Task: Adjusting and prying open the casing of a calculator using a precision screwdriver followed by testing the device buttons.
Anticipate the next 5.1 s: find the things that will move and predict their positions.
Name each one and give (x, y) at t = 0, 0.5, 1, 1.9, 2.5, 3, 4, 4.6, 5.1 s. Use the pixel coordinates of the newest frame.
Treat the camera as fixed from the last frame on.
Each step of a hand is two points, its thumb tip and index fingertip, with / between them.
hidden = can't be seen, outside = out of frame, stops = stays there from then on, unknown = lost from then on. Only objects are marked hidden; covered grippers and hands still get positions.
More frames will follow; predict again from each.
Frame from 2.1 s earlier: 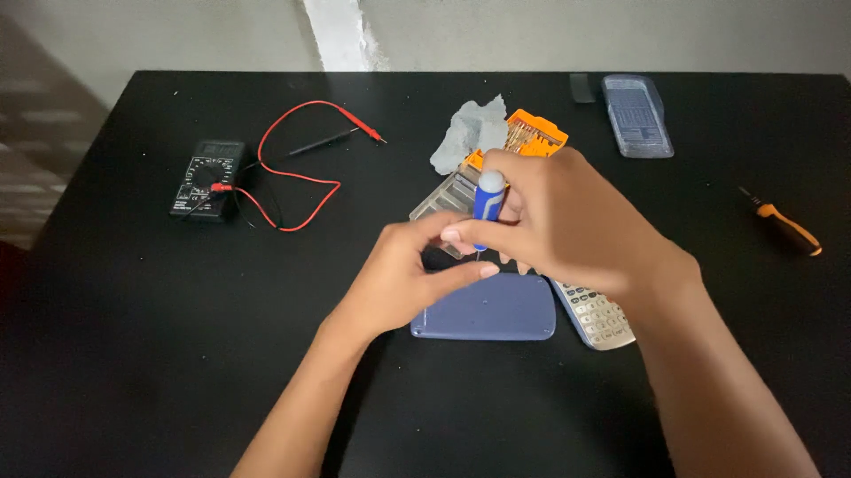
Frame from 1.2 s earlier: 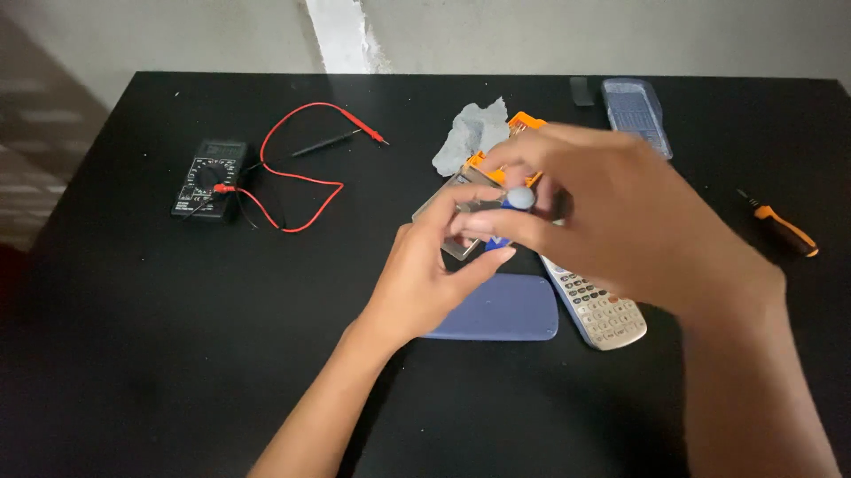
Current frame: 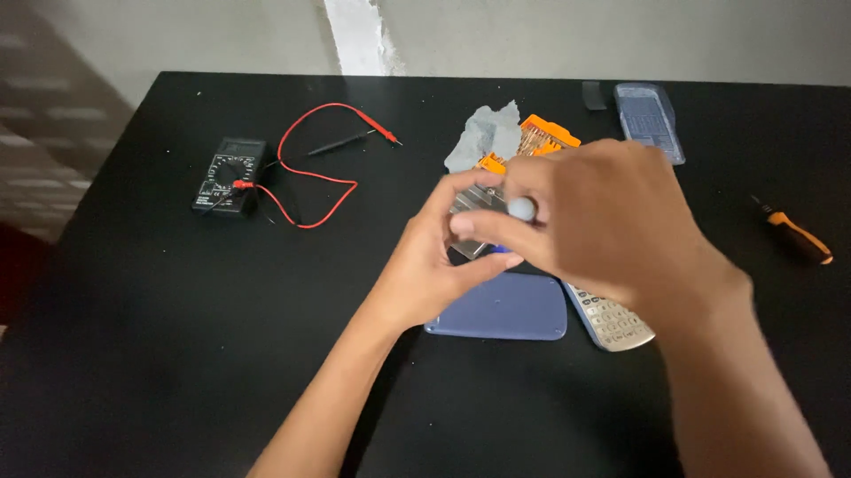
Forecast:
left hand: (516, 259)/(501, 182) (509, 257)/(503, 192) (527, 264)/(513, 190) (512, 263)/(495, 164) (516, 266)/(495, 193) (520, 259)/(500, 182) (464, 313)/(464, 273) stops
right hand: (463, 220)/(534, 230) (480, 235)/(501, 220) (468, 218)/(514, 217) (493, 220)/(530, 216) (457, 214)/(520, 230) (486, 221)/(526, 196) (492, 197)/(551, 213) (501, 231)/(494, 242) (489, 226)/(495, 220)

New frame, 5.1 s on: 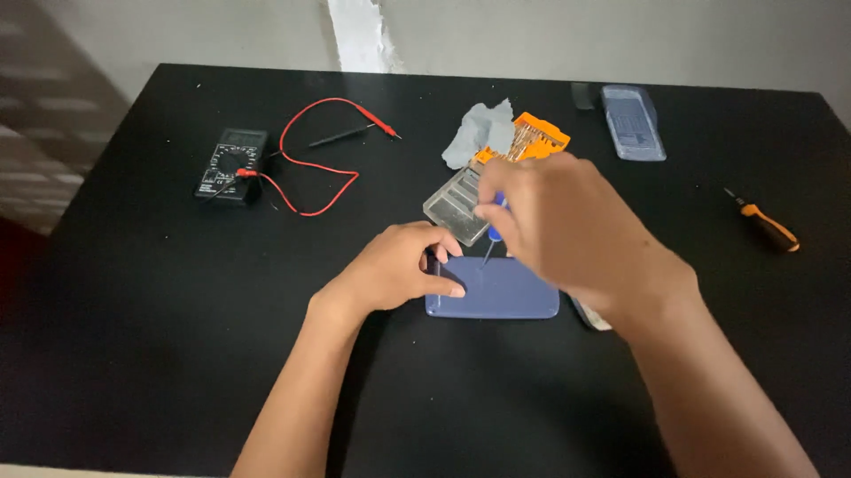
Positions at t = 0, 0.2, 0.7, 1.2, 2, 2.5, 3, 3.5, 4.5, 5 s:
blue-handled precision screwdriver: (496, 230) (495, 236) (616, 177) (623, 171) (621, 202) (627, 208) stops
white scientific calculator with blue back: (492, 288) (492, 288) (493, 290) (488, 239) (403, 260) (448, 284) (508, 232) (482, 231) (490, 230) (491, 221)
left hand: (460, 295)/(457, 264) (457, 296)/(455, 263) (460, 335)/(460, 265) (442, 235)/(438, 222) (375, 204)/(369, 203) (442, 217)/(459, 165) (491, 252)/(494, 205) (458, 218)/(472, 219) (484, 244)/(481, 200) (491, 279)/(468, 180)
right hand: (486, 209)/(492, 204) (489, 213)/(495, 206) (656, 164)/(643, 161) (626, 195)/(624, 174) (617, 207)/(630, 192) (473, 267)/(445, 269) (536, 222)/(510, 211) (492, 266)/(495, 201) (500, 245)/(491, 212) (499, 256)/(499, 203)

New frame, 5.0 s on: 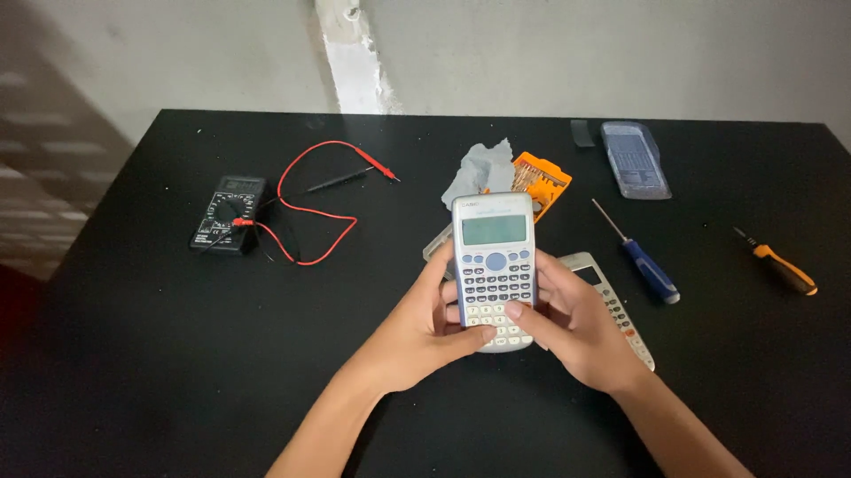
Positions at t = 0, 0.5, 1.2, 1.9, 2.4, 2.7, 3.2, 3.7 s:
white scientific calculator with blue back: (495, 272) (496, 271) (487, 266) (485, 278) (481, 278) (395, 260) (355, 273) (378, 268)
left hand: (497, 337)/(469, 229) (494, 331)/(482, 231) (487, 328)/(471, 225) (466, 284)/(474, 251) (457, 272)/(473, 252) (387, 236)/(394, 222) (376, 264)/(329, 221) (402, 262)/(376, 231)
right hand: (504, 310)/(502, 252) (505, 314)/(493, 252) (508, 335)/(491, 269) (511, 313)/(491, 285) (509, 316)/(488, 280) (550, 275)/(541, 253) (547, 272)/(550, 254) (504, 296)/(501, 269)

